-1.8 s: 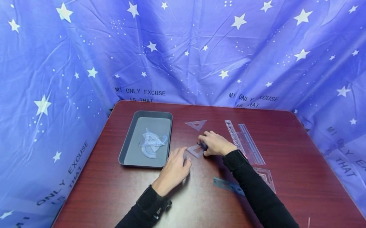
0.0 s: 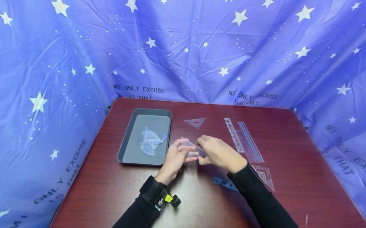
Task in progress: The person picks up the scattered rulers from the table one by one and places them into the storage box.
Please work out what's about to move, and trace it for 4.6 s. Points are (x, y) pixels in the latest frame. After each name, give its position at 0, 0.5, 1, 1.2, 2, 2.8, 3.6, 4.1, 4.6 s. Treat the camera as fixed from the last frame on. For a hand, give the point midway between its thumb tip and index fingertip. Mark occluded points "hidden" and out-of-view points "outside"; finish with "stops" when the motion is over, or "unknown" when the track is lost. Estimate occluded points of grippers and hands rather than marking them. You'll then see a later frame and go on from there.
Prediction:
long clear set square: (192, 148) (189, 147) (163, 133) (153, 134) (149, 137) stops
left hand: (192, 146) (187, 144) (160, 132) (149, 131) (140, 132) (181, 141) (191, 149) (194, 151) (193, 151)
right hand: (202, 154) (200, 152) (206, 150) (209, 151) (211, 149) (202, 138) (197, 124) (200, 127) (202, 129)

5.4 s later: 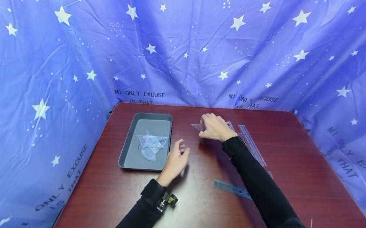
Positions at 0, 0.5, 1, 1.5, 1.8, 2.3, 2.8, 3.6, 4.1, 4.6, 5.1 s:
small clear set square with round hole: (199, 127) (194, 139) (191, 150) (189, 151) (178, 145) (148, 144) stops
clear set square with triangular cutout: (268, 178) (268, 178) (268, 178) (268, 178) (268, 178) (268, 178) hidden hidden (263, 175) (261, 174) (260, 172)
left hand: (188, 144) (191, 142) (192, 149) (187, 149) (172, 145) (148, 143) (147, 141) (179, 150) (192, 158) (197, 160) (198, 160)
right hand: (205, 130) (200, 140) (196, 150) (197, 152) (205, 150) (222, 156) (231, 159) (259, 162) (267, 174) (265, 177) (262, 173)

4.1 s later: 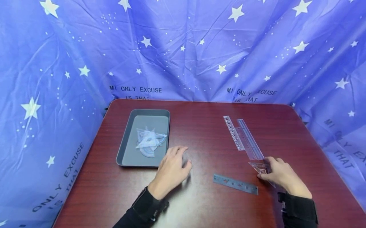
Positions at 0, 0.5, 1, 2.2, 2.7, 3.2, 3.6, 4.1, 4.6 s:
clear set square with triangular cutout: (261, 169) (259, 169) (259, 167) (207, 156) (203, 154) (188, 148) (161, 139) (150, 144) (152, 140)
left hand: (191, 154) (196, 157) (197, 156) (208, 155) (205, 155) (187, 147) (158, 136) (147, 141) (148, 141)
right hand: (266, 168) (263, 171) (260, 168) (212, 154) (209, 153) (210, 149) (225, 151) (231, 157) (234, 158)

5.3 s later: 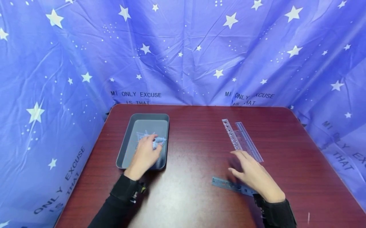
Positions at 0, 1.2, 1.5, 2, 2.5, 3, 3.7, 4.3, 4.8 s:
blue translucent ruler: (234, 187) (229, 184) (229, 181) (228, 171) (207, 162) (198, 158) (191, 153) (159, 144) (149, 144)
left hand: (161, 140) (192, 158) (191, 157) (189, 156) (197, 154) (202, 159) (190, 152) (160, 140) (151, 139)
right hand: (232, 161) (238, 187) (237, 186) (235, 177) (215, 165) (205, 161) (206, 157) (227, 152) (231, 152)

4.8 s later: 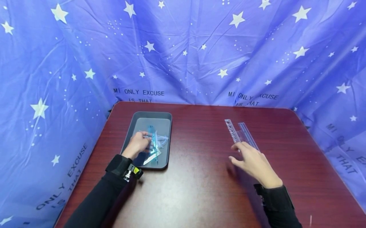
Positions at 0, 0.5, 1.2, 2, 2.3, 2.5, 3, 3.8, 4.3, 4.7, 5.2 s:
clear stencil ruler with holes: (234, 135) (234, 135) (234, 135) (232, 133) (231, 133) (227, 131) (221, 135) (202, 142) (196, 147) (188, 146) (159, 131)
long clear ruler: (250, 139) (250, 139) (250, 139) (259, 146) (261, 147) (261, 148) (255, 142) stops
left hand: (154, 137) (152, 136) (165, 133) (193, 154) (194, 155) (195, 156) (194, 152) (202, 148) (199, 147) (186, 142) (159, 125)
right hand: (234, 153) (237, 151) (237, 141) (235, 134) (233, 135) (232, 136) (226, 138) (203, 145) (200, 147) (204, 143) (221, 145)

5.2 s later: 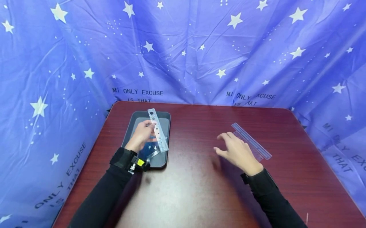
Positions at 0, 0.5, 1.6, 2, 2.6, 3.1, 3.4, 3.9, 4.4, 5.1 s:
long clear ruler: (252, 141) (252, 141) (244, 133) (247, 136) (247, 136) (242, 135) (230, 131) (211, 142) (208, 144) (202, 147)
left hand: (158, 125) (157, 128) (171, 125) (185, 134) (194, 146) (196, 148) (200, 150) (210, 149) (210, 149) (203, 147)
right hand: (219, 144) (227, 146) (249, 140) (254, 141) (255, 144) (248, 140) (237, 137) (217, 146) (213, 149) (211, 146)

